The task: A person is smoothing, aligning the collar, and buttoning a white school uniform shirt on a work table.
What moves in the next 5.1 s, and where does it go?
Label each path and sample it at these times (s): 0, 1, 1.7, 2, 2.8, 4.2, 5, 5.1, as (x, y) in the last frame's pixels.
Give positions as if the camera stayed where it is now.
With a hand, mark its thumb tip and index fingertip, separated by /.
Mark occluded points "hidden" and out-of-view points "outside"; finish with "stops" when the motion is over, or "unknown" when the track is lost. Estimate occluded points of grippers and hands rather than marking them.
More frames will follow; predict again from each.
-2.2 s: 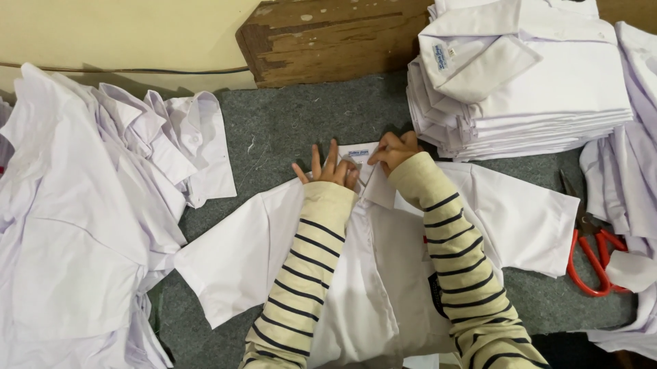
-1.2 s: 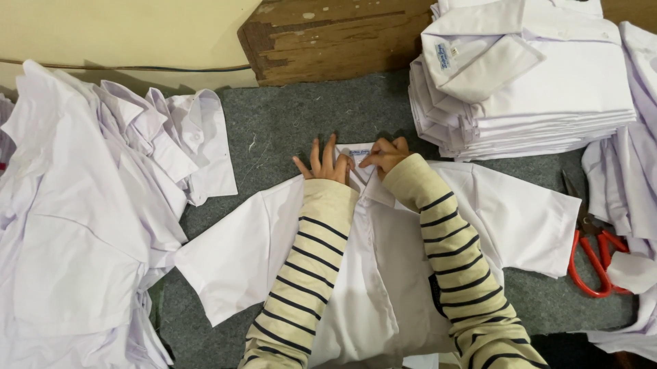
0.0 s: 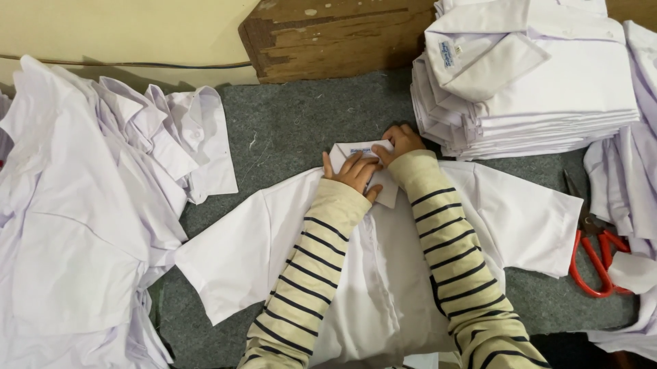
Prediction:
left hand: (379, 186)/(380, 167) (376, 190)/(377, 172) (381, 187)/(371, 150) (367, 168)/(352, 150) (379, 192)/(362, 152) (375, 192)/(360, 154) (306, 173)/(301, 168) (310, 179)/(305, 170)
right hand: (376, 150)/(386, 142) (382, 139)/(390, 142) (373, 143)/(388, 141) (375, 142)/(389, 141) (376, 135)/(390, 140) (381, 142)/(390, 142) (388, 147)/(394, 137) (380, 145)/(388, 134)

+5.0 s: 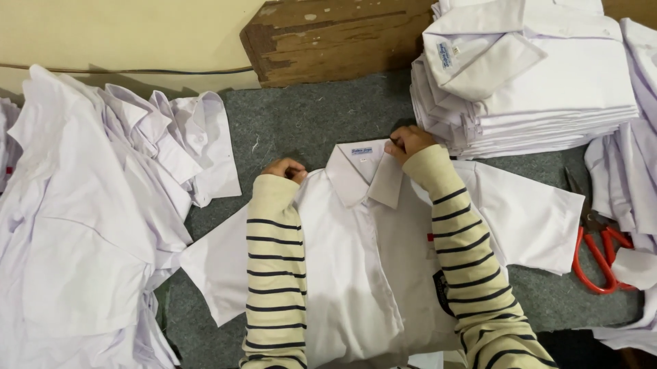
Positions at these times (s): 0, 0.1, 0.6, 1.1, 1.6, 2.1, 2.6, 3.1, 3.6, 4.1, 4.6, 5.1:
white short-sleeved school shirt with pocket badge: (374, 251) (374, 250) (373, 252) (373, 250) (373, 250) (372, 249) (374, 251) (375, 255) (376, 265) (378, 272) stops
left hand: (306, 175)/(302, 169) (311, 181)/(306, 172) (320, 175)/(316, 171) (326, 168)/(324, 164) (327, 167)/(324, 164) (325, 163)/(322, 165) (325, 160)/(320, 163) (315, 168)/(303, 178) (228, 220)/(215, 222) (226, 240)/(216, 237) (261, 291)/(256, 306) (252, 296)/(248, 302)
right hand: (388, 147)/(393, 137) (379, 145)/(386, 134) (337, 158)/(346, 152) (342, 152)/(349, 152) stops

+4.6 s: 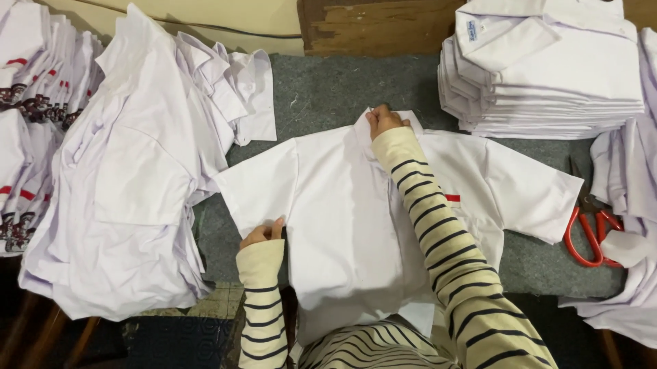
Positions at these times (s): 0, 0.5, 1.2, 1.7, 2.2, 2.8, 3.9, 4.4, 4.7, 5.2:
left hand: (283, 217)/(276, 235) (274, 224)/(270, 229) (308, 169)/(303, 170) (421, 121)/(407, 125) (419, 126)/(408, 125) (418, 128)/(408, 128) (420, 124)/(415, 122) (423, 129)/(422, 126) (420, 133)/(423, 125) (345, 125)/(334, 122)
right hand: (367, 113)/(375, 117) (368, 112)/(375, 116) (439, 124)/(440, 119) (430, 135)/(433, 130) (431, 129)/(431, 125) (431, 132)/(431, 129) (433, 131)/(438, 136) (430, 135)/(435, 137) (431, 141)/(435, 132) (437, 135)/(443, 127)

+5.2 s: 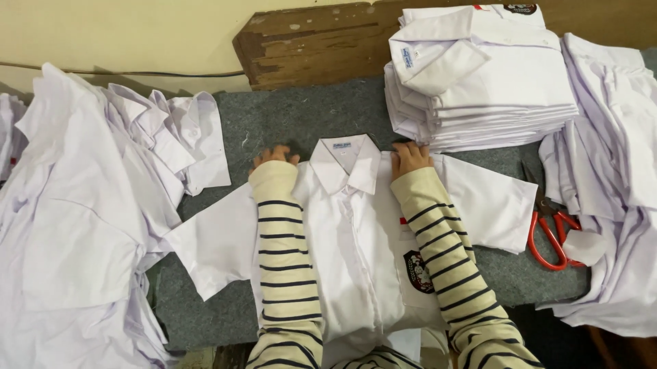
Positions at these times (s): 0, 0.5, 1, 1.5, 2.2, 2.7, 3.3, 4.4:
white short-sleeved school shirt with pocket badge: (354, 248) (351, 243) (345, 225) (342, 226) (340, 218) (341, 217) (340, 211) (339, 210)
left hand: (298, 156)/(288, 153) (287, 151)/(275, 152) (283, 143)/(277, 136) (332, 189)/(325, 185) (333, 196)/(329, 187) (336, 193)/(330, 187) (333, 187)/(329, 183) (330, 175)/(328, 174)
right hand: (390, 154)/(395, 146) (401, 138)/(402, 139) (371, 126)/(371, 119) (339, 177)/(342, 175) (342, 188)/(344, 184) (338, 189)/(339, 181) (338, 185)/(341, 172) (341, 187)/(344, 170)

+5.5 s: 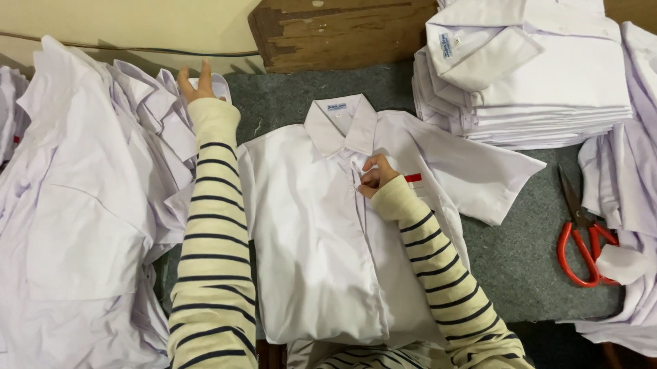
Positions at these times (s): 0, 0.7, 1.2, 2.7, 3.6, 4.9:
left hand: (222, 101)/(206, 63) (356, 191)/(350, 185) (354, 191)/(350, 189) (353, 188)/(349, 185) stops

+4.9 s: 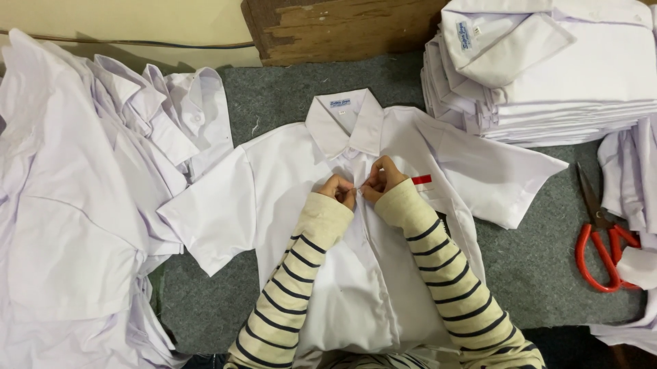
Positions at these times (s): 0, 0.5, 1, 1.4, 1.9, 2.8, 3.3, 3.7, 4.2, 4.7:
right hand: (364, 191)/(372, 178) (361, 191)/(371, 177) (361, 197)/(369, 184) (363, 193)/(370, 180) (366, 192)/(369, 178) (365, 194)/(368, 184) (361, 191)/(369, 181) (362, 194)/(369, 183) (363, 193)/(369, 184) (381, 239)/(392, 228)

